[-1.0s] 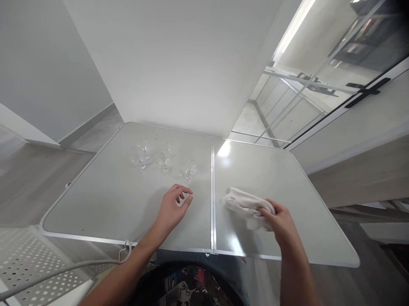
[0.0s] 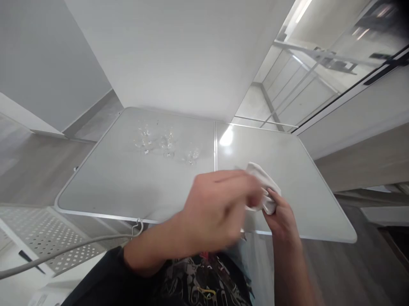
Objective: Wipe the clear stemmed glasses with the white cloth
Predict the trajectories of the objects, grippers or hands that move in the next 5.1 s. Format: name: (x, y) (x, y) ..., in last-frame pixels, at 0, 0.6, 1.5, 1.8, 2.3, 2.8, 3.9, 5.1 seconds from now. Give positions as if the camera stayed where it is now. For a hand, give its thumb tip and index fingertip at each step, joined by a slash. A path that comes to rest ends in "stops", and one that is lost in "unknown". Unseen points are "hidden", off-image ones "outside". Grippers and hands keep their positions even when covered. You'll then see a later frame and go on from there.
white cloth: (241, 174) (235, 157) (221, 167) (220, 166) (223, 164) (229, 164) (224, 165) (226, 156)
clear stemmed glass: (193, 156) (197, 147) (208, 169) (210, 165) (212, 164) (218, 168) (213, 164) (214, 157)
left hand: (233, 195)/(245, 209) (202, 154)/(196, 143) (213, 161)/(212, 173) (211, 170)/(211, 157) (217, 170)/(214, 157) (219, 164)/(217, 174) (213, 169)/(214, 156) (215, 160)/(215, 158)

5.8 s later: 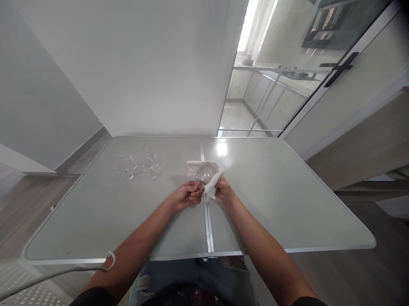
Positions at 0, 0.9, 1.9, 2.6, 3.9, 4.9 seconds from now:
white cloth: (208, 175) (210, 179) hidden hidden (195, 197) (198, 180)
clear stemmed glass: (203, 178) (206, 181) (198, 171) (193, 177) (190, 176) (187, 173)
left hand: (200, 183)/(200, 192) (205, 188)/(201, 194) (199, 178)/(196, 181) (188, 173)/(191, 165) (182, 168)/(188, 164) (187, 172)/(187, 165)

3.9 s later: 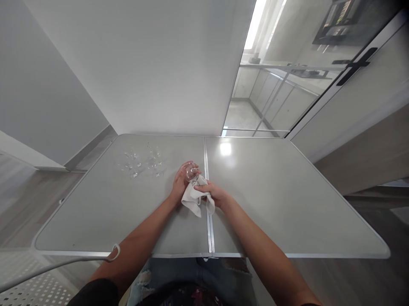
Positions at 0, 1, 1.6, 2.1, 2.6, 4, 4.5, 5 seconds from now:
white cloth: (197, 196) (200, 179) (208, 177) (204, 176) (205, 179) (217, 186) (205, 181) (220, 179)
clear stemmed glass: (192, 175) (190, 172) (190, 174) (187, 173) hidden (184, 171) (193, 174) (227, 163)
left hand: (184, 167)/(191, 163) (189, 171)/(190, 163) (200, 176)/(186, 169) (196, 173)/(182, 168) unknown
right hand: (193, 188)/(193, 187) (201, 181)/(202, 182) (200, 174)/(202, 173) (206, 168)/(201, 167) (205, 170)/(202, 169) (213, 168)/(210, 186) (198, 181)/(197, 176) (217, 168)/(216, 169)

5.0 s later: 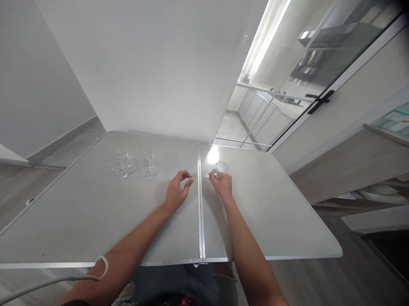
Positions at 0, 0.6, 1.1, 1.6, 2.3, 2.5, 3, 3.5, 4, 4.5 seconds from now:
white cloth: (212, 185) (224, 183) (217, 195) (203, 177) (202, 187) (202, 187) (203, 185) (208, 178) (207, 179) (207, 181)
clear stemmed glass: (220, 170) (227, 174) (230, 166) stops
clear stemmed glass: (148, 168) (148, 168) (143, 169) (190, 182) (186, 196) (186, 195) (191, 193) (200, 181) stops
left hand: (190, 181)/(190, 175) (151, 165)/(136, 157) (156, 166)/(139, 161) (192, 188)/(192, 175) (196, 182)/(196, 193) (196, 182)/(197, 194) (200, 186)/(198, 190) (198, 186)/(198, 189) stops
right hand: (210, 174)/(209, 175) (223, 172)/(223, 174) (212, 185)/(214, 187) (206, 175)/(202, 176) (208, 180)/(198, 175) (207, 181)/(199, 176) (207, 176)/(201, 171) (214, 170)/(211, 165) (212, 174)/(206, 169) (213, 172)/(208, 167)

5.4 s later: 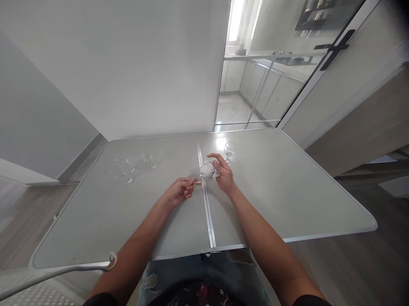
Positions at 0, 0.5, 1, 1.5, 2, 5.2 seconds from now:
white cloth: (209, 170) (211, 164) (207, 162) (202, 178) (207, 195) hidden
clear stemmed glass: (203, 175) (191, 166) (201, 172) (198, 180) (205, 187) hidden
left hand: (196, 180)/(200, 185) (188, 174)/(190, 173) (194, 176)/(198, 180) (194, 185)/(195, 190) (197, 187)/(200, 186) unknown
right hand: (213, 161)/(208, 157) (215, 160)/(217, 159) (210, 164)/(210, 167) (197, 181)/(198, 173) (202, 176)/(203, 179) unknown

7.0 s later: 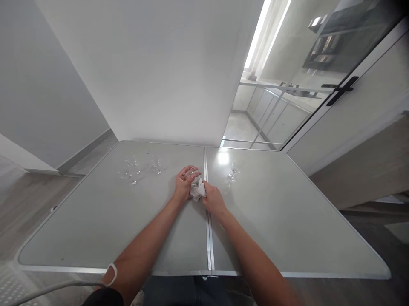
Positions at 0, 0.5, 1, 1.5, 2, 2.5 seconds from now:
white cloth: (198, 189) (205, 190) (212, 190) (211, 193) (203, 184) (205, 188)
left hand: (196, 175)/(193, 168) (195, 177)/(189, 166) (194, 177)/(189, 165) (203, 185)/(197, 169) (199, 177)/(197, 167) (196, 173)/(197, 167)
right hand: (201, 194)/(199, 191) (202, 183)/(202, 184) (207, 181)/(208, 183) (203, 186)/(206, 188) (199, 188)/(199, 182) (201, 188)/(204, 189)

